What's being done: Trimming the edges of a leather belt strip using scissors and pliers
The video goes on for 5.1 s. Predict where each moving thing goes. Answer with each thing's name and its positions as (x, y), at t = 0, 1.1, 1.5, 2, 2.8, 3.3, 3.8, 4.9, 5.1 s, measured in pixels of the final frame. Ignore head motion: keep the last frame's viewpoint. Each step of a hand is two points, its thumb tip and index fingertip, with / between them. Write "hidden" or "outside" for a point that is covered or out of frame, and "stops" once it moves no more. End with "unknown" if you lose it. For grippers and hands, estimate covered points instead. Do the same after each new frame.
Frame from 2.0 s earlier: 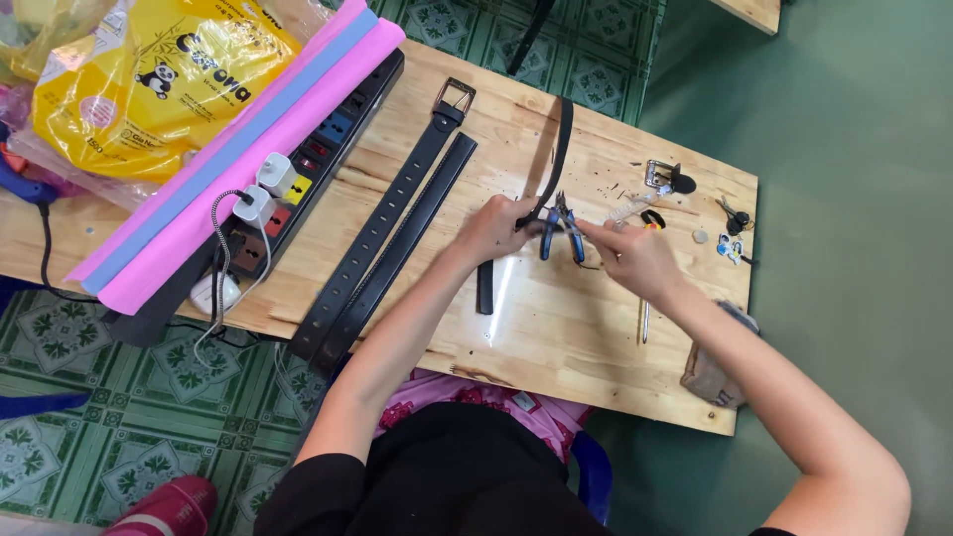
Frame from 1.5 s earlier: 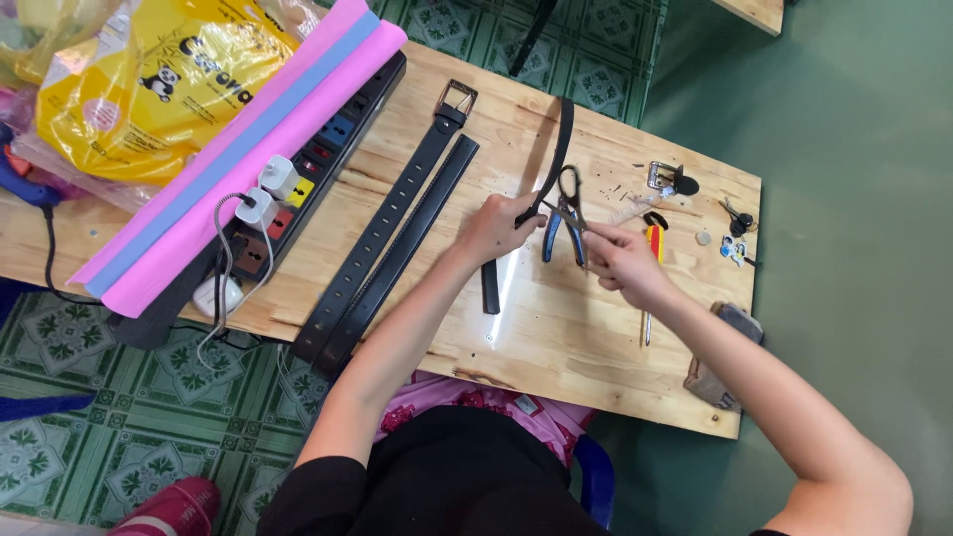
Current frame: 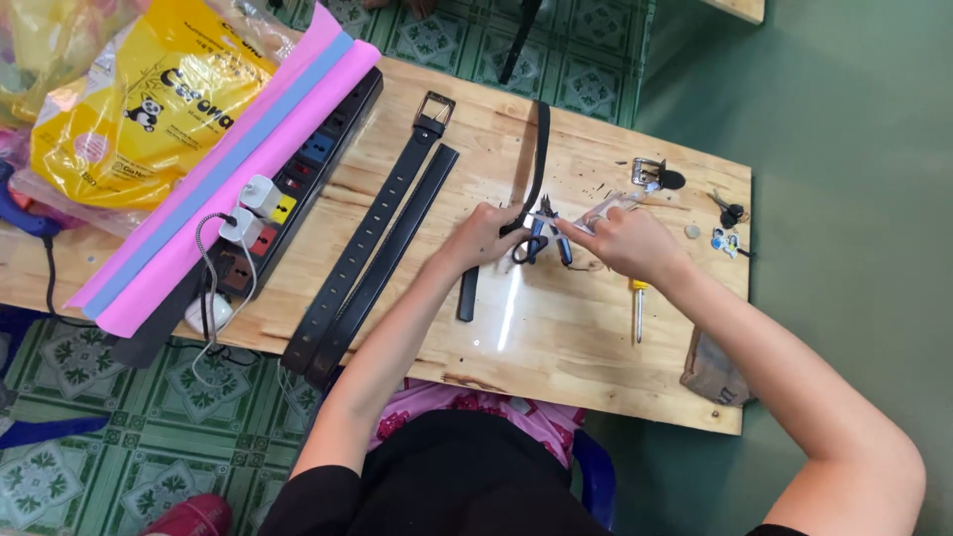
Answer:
narrow black leather strip: (520, 217) (513, 215) (514, 213) (513, 216) (516, 198) (515, 209) stops
left hand: (529, 235)/(523, 232) (523, 230)/(514, 224) (527, 230)/(512, 229) (526, 232)/(520, 229) (516, 198)/(521, 189) (516, 206)/(516, 201) (524, 209)/(521, 204) stops
right hand: (598, 233)/(565, 220) (579, 230)/(555, 223) (568, 227)/(558, 211) (594, 222)/(567, 218) (565, 239)/(559, 227) (570, 245)/(564, 238) (573, 248)/(565, 239) (585, 243)/(566, 239) (580, 243)/(562, 238)

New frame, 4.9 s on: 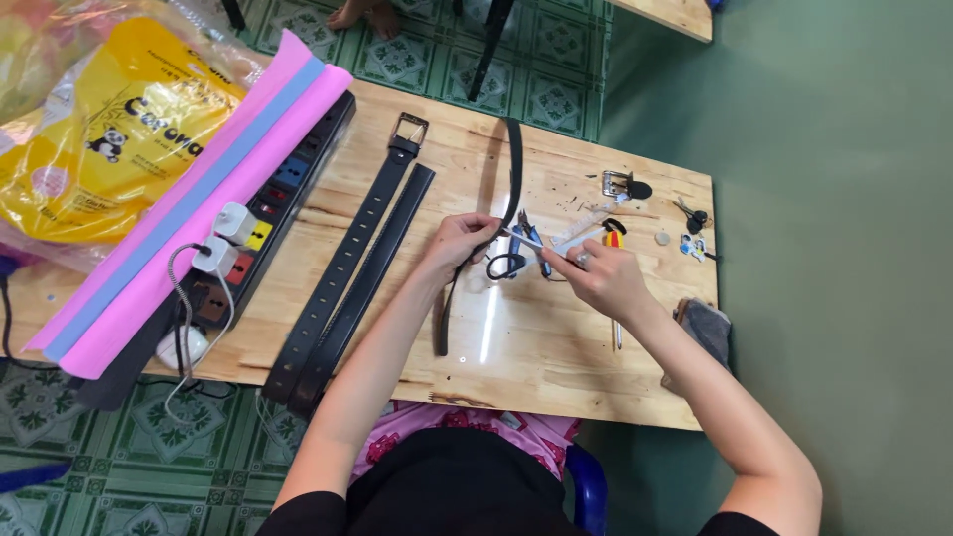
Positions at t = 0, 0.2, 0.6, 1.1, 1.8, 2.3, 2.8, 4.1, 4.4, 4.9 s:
right hand: (566, 257)/(548, 255) (561, 257)/(544, 254) (562, 254)/(541, 252) (541, 260)/(531, 247) (557, 249)/(540, 247) (560, 248)/(543, 247) (551, 245)/(541, 236) (550, 274)/(543, 232) (545, 272)/(538, 227) (546, 267)/(534, 251)

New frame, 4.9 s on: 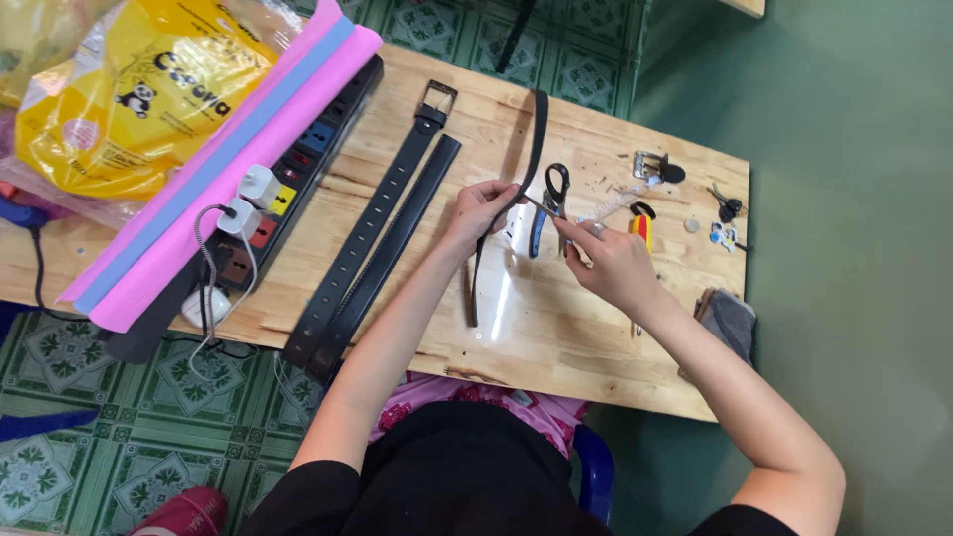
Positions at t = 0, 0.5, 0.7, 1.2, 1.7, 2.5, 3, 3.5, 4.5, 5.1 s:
right hand: (571, 245)/(561, 229) (584, 226)/(570, 218) (585, 234)/(575, 220) (595, 222)/(583, 219) (596, 238)/(576, 216) (577, 223)/(567, 208) (579, 226)/(569, 213) (596, 228)/(575, 221) (589, 221)/(581, 224) (581, 231)/(578, 209)

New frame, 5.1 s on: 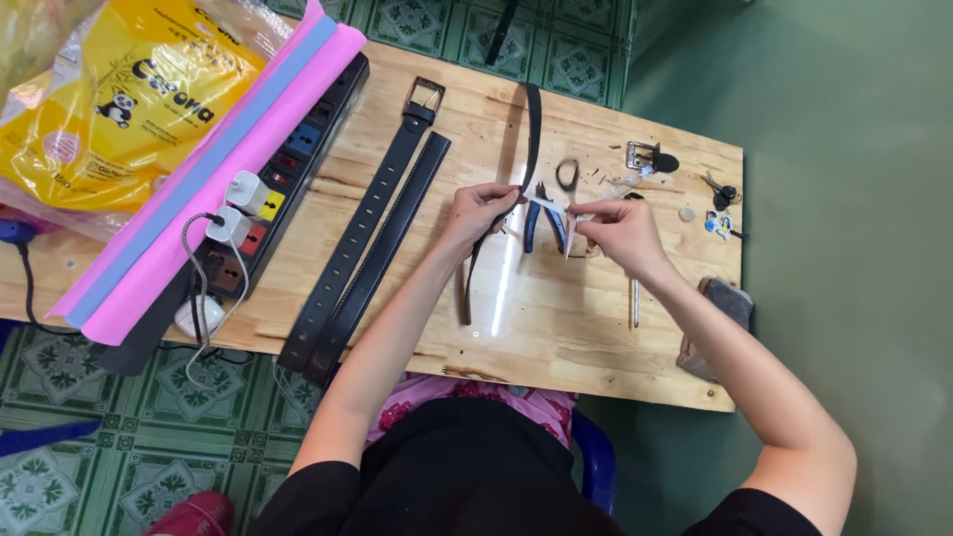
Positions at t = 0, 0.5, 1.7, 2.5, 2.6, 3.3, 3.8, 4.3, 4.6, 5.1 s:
narrow black leather strip: (520, 194) (513, 193) (506, 188) (500, 176) (497, 178) (503, 188) (503, 191) stops
black-handled scissors: (570, 214) (563, 200) (544, 200) (538, 202) (538, 203) (548, 218) (548, 214) stops
left hand: (521, 193)/(520, 188) (516, 190)/(517, 186) (507, 177)/(509, 186) (501, 177)/(495, 172) (497, 179)/(491, 174) (508, 188)/(504, 181) (507, 184)/(506, 182) (502, 185)/(505, 189) stops
right hand: (576, 228)/(572, 205) (577, 207)/(570, 207) (567, 209)/(554, 212) (551, 231)/(533, 202) (549, 229)/(530, 206) (536, 229)/(561, 207) (539, 231)/(555, 210) (542, 230)/(548, 213) stops

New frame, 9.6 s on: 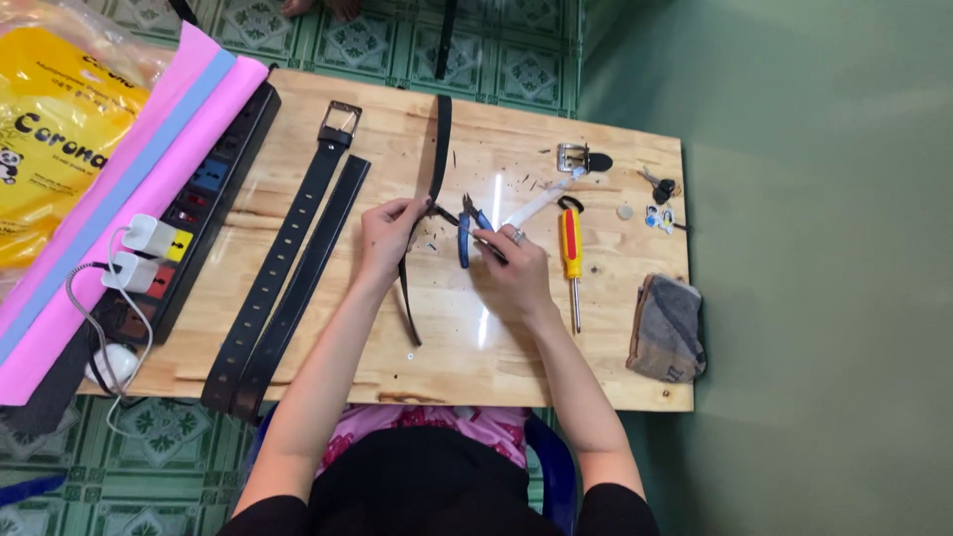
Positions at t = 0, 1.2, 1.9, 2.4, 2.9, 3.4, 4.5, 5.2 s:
narrow black leather strip: (429, 205) (439, 270) (393, 302) (409, 289) stops
black-handled scissors: (471, 234) (520, 197) (509, 210) stops
left hand: (426, 198)/(427, 206) (434, 296)/(434, 288) (360, 385)/(358, 376) (412, 288)/(440, 236) (462, 240)/(460, 245) (456, 254)/(455, 251) (451, 250)/(450, 250) (448, 246)/(447, 246)
right hand: (478, 245)/(475, 236) (521, 220)/(531, 195) (517, 222)/(516, 219) (485, 223)/(503, 163) (450, 208)/(461, 218) (449, 224)/(467, 244) (448, 222)/(468, 241) (447, 220)/(464, 237)

